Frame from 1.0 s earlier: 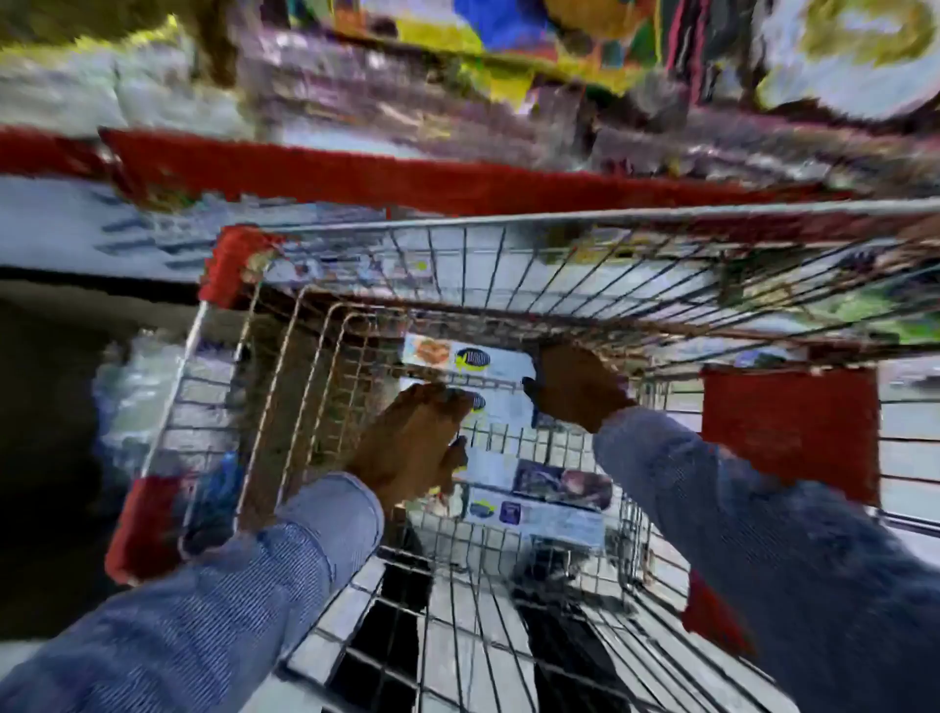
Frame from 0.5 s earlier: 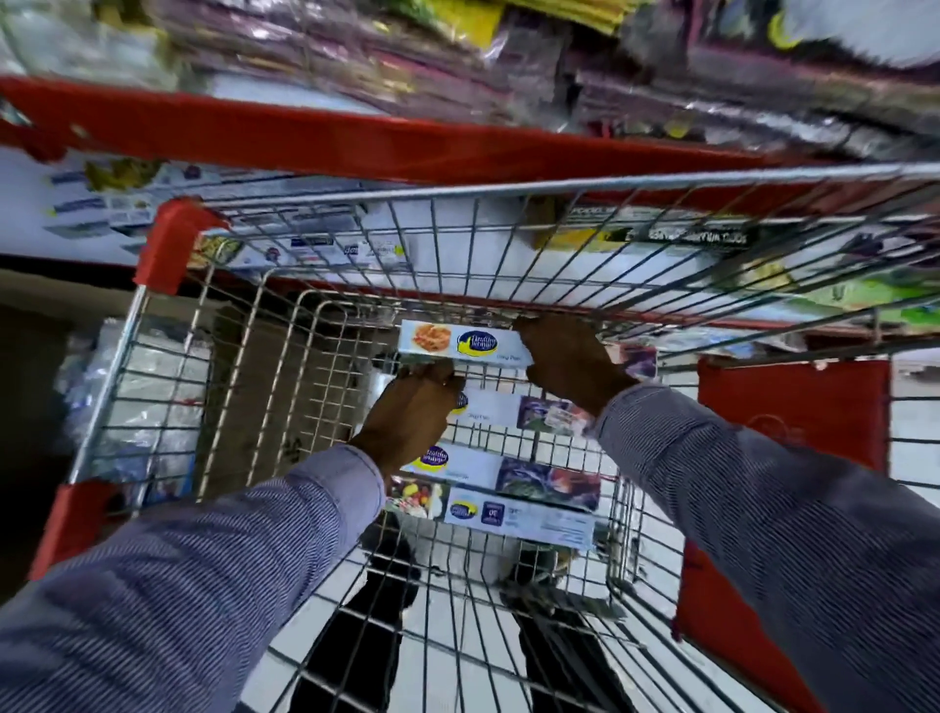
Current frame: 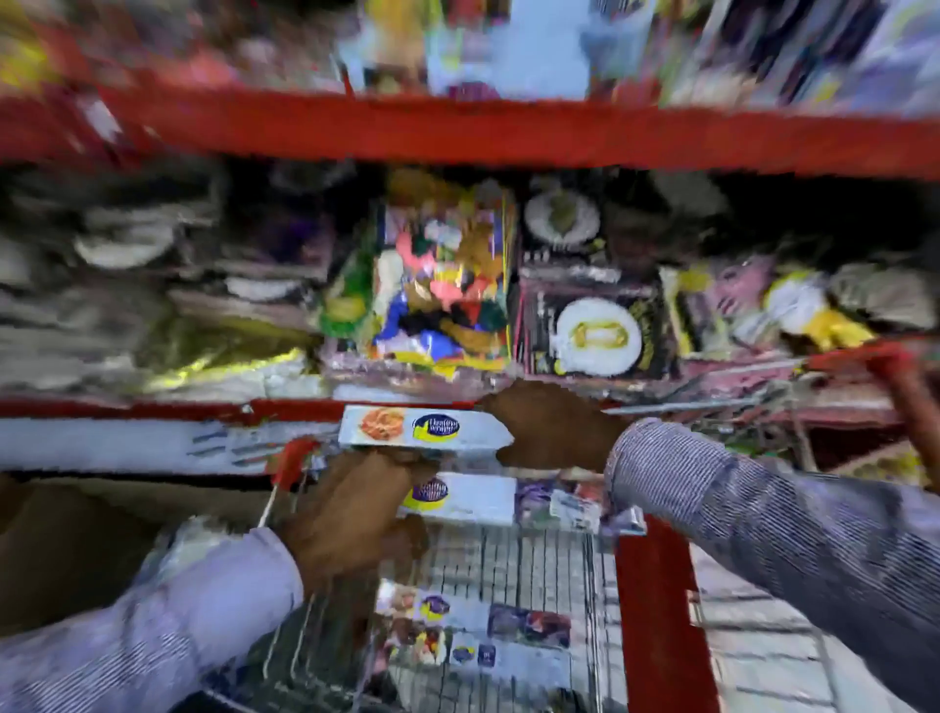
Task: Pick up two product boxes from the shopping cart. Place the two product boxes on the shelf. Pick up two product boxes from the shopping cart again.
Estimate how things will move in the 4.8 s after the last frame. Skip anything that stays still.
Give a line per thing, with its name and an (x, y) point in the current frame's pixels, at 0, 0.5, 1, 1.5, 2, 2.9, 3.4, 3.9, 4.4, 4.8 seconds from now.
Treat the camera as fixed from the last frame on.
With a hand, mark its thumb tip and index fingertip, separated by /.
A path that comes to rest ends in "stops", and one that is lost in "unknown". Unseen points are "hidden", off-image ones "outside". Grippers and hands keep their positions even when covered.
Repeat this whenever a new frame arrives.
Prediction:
light blue cling film box: (477, 434) outside outside outside outside outside stops
light blue cling film box: (492, 500) (566, 112) outside outside (556, 29) outside stops
light blue cling film box: (473, 615) (473, 615) (473, 615) (473, 615) (473, 615) (473, 615) (473, 615) (476, 596) (485, 532) (470, 424)
light blue cling film box: (470, 657) (470, 657) (470, 657) (470, 657) (470, 657) (470, 657) (470, 657) (470, 657) (489, 646) (482, 551)
left hand: (421, 526)/(435, 468) (427, 172)/(483, 19) (441, 8)/outside outside (470, 13)/outside (474, 286)/(477, 185) (414, 573)/(407, 535) (424, 612)/(427, 599) (431, 638)/(441, 624) (403, 591)/(418, 542)
right hand: (496, 455)/(487, 417) (580, 48)/outside outside outside outside (571, 251)/(585, 151) (493, 577)/(497, 537) (477, 614)/(478, 576) (502, 560)/(506, 527) (495, 466)/(497, 417)

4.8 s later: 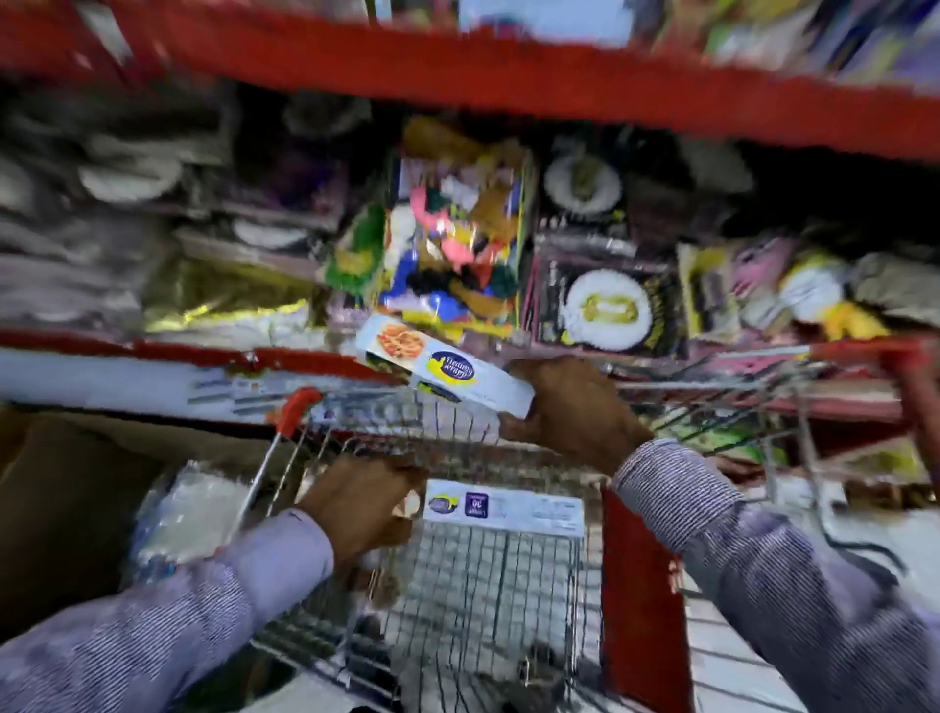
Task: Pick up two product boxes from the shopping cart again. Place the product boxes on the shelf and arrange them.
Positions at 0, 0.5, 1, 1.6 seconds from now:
light blue cling film box: (476, 382) outside outside outside
light blue cling film box: (477, 507) (601, 113) outside outside
left hand: (398, 539)/(415, 494) (460, 159)/(478, 39) outside outside
right hand: (497, 426)/(502, 378) outside outside outside

